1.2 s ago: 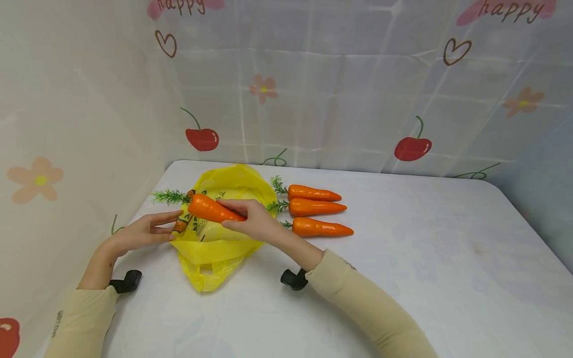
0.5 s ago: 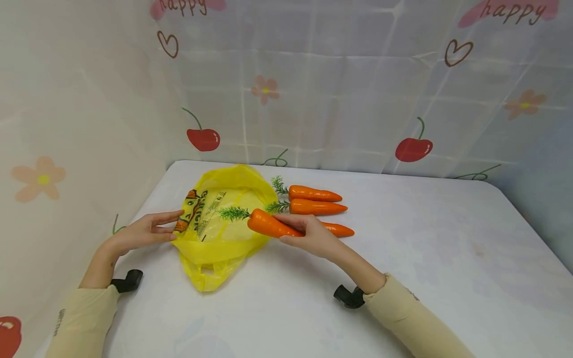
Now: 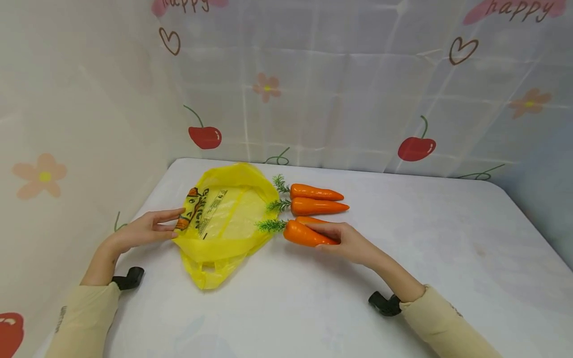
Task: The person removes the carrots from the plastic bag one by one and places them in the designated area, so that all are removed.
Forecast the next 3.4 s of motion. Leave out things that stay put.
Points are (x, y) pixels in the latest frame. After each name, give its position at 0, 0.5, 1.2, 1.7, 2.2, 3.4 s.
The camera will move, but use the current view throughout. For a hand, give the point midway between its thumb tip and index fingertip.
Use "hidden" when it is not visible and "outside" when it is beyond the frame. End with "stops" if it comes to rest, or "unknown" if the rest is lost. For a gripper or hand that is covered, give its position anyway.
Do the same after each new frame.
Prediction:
orange carrot with green leaves: (308, 236) (317, 244) (318, 245) (319, 241) (319, 243) (321, 246)
right hand: (313, 236) (322, 245) (321, 246) (323, 242) (324, 242) (398, 238)

